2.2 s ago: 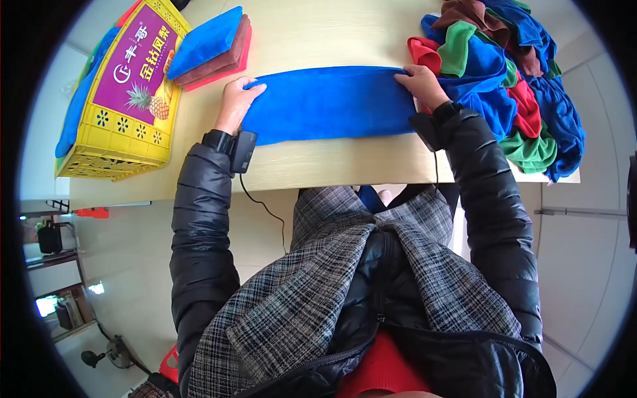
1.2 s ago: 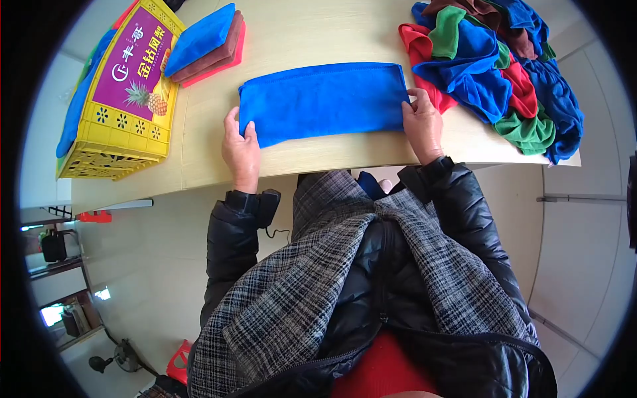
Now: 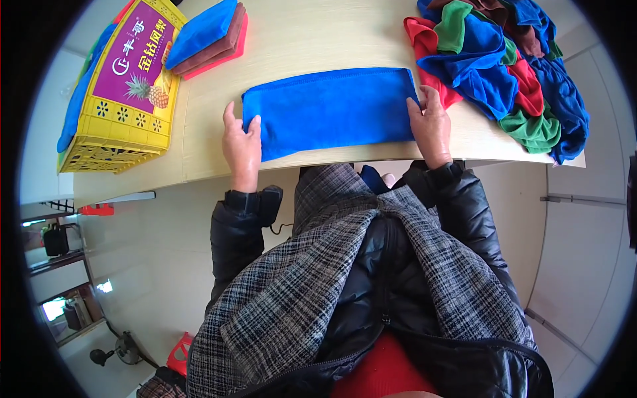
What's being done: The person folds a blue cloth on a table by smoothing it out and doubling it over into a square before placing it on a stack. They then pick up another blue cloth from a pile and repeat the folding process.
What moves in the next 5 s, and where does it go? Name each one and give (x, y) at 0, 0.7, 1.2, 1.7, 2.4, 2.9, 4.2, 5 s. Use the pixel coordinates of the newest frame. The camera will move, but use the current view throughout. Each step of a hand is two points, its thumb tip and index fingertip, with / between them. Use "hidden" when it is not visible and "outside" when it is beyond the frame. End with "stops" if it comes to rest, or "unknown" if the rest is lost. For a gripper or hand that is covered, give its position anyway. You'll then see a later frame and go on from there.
blue cloth: (330, 109) (334, 114) (335, 113) (335, 113) (335, 113) (335, 113) (301, 119) (342, 96)
left hand: (257, 117)/(237, 103) (256, 123)/(238, 112) (322, 125)/(317, 98) (285, 119)/(267, 96) (316, 110)/(304, 84) (276, 104)/(257, 86) (237, 96)/(244, 88) (366, 80)/(354, 83)
right hand: (412, 98)/(421, 87) (419, 109)/(426, 96) (324, 124)/(330, 94) (398, 101)/(408, 77) (332, 122)/(334, 91) unknown

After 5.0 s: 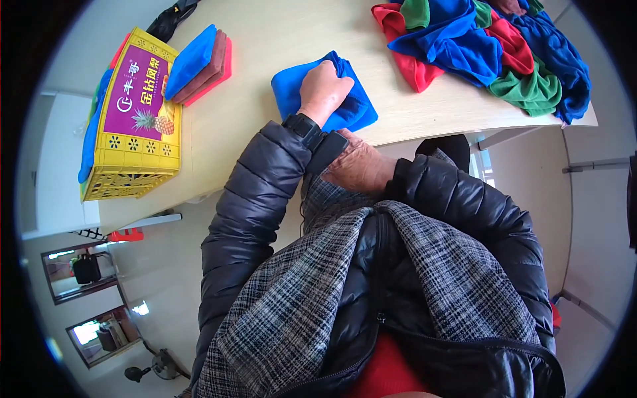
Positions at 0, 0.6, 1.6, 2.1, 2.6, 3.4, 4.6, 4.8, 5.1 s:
blue cloth: (324, 96) (326, 104) (326, 104) (327, 109) (330, 100) stops
left hand: (345, 76)/(333, 81) (304, 108)/(297, 93) (297, 129)/(282, 106) (297, 83)/(297, 79) (310, 126)/(298, 105) (309, 138)/(308, 129) (326, 113)/(303, 88) (326, 112)/(303, 87) (325, 102)/(299, 76)
right hand: (325, 180)/(326, 167) (326, 177)/(306, 149) (317, 105)/(319, 78) (320, 105)/(320, 78) (322, 95)/(325, 69) (321, 96)/(325, 69) (338, 93)/(340, 66) (346, 87)/(349, 62) (347, 83)/(351, 56)

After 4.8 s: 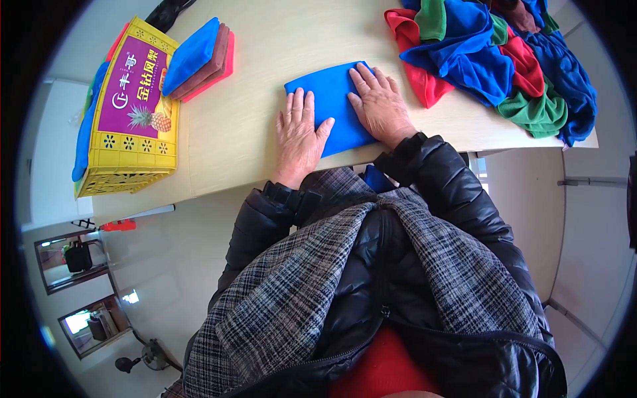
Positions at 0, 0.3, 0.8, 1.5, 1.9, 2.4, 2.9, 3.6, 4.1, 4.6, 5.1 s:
blue cloth: (336, 107) (336, 107) (336, 107) (348, 112) (351, 117) (343, 116) (343, 116) (343, 116) (343, 116) (343, 116) (352, 121)
left hand: (330, 120)/(307, 92) (330, 110)/(303, 81) (342, 107)/(317, 79) (327, 135)/(305, 114) (365, 116)/(347, 84) (362, 114)/(340, 80) (371, 126)/(344, 91) (377, 125)/(348, 89) (363, 135)/(340, 99) (359, 145)/(339, 106) (359, 144)/(341, 106)
right hand: (352, 95)/(357, 68) (353, 91)/(360, 63) (338, 100)/(339, 73) (353, 99)/(357, 78) (358, 115)/(358, 84) (355, 110)/(356, 78) (354, 116)/(358, 84) (361, 98)/(360, 70) (359, 111)/(361, 81) (348, 113)/(350, 84) (351, 107)/(354, 77)

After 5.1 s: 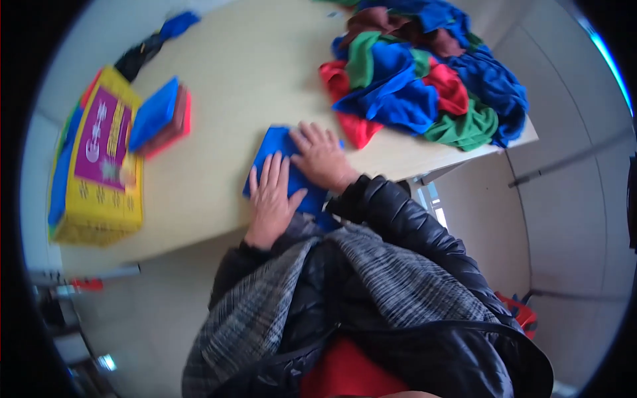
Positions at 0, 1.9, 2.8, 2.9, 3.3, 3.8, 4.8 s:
left hand: (304, 191)/(285, 159) (291, 175)/(273, 151) (281, 173)/(265, 148) (282, 172)/(265, 147) (282, 174)/(264, 147) (272, 169)/(251, 147) (295, 158)/(270, 140)
right hand: (294, 159)/(295, 132) (299, 165)/(295, 137) (281, 172)/(279, 142) (279, 171)/(280, 141) (283, 162)/(291, 133) (292, 157)/(300, 128) (286, 159)/(281, 135)

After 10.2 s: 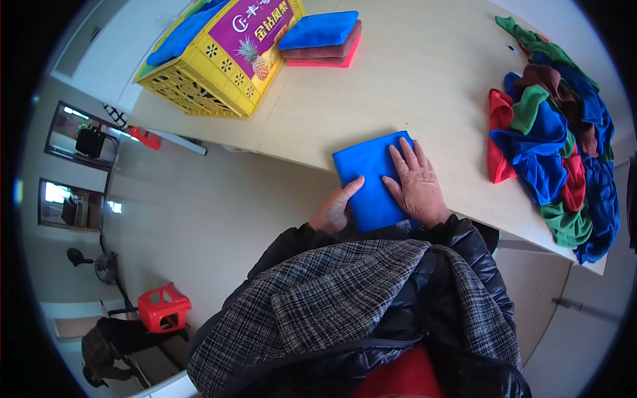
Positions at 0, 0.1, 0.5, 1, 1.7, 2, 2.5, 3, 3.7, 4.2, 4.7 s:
blue cloth: (378, 182) (376, 184) (320, 41) (323, 25) (315, 22) (331, 23) (370, 26) stops
blue cloth: (535, 151) (535, 151) (535, 151) (535, 151) (535, 151) (535, 151) (535, 151) (537, 147) (407, 165) (392, 158) (409, 159)
red cloth: (499, 129) (499, 129) (499, 129) (499, 129) (499, 129) (499, 129) (499, 129) (499, 129) (499, 129) (541, 161) (577, 187)
left hand: (362, 176)/(371, 174) (357, 175)/(365, 170) (296, 24)/(300, 24) (301, 21)/(308, 26) (303, 17)/(315, 22) (314, 24)/(330, 36) (413, 171)/(413, 175) (413, 172)/(413, 175) (359, 127)/(359, 117) (327, 123)/(332, 121) (361, 121)/(364, 120)
right hand: (391, 175)/(399, 145) (399, 175)/(406, 147) (438, 180)/(442, 161) (436, 181)/(444, 158) (436, 179)/(444, 157) (437, 182)/(445, 161) (513, 171)/(515, 168) (558, 138)/(554, 143) (403, 148)/(398, 135) (513, 150)/(516, 144) (614, 185)/(616, 176)

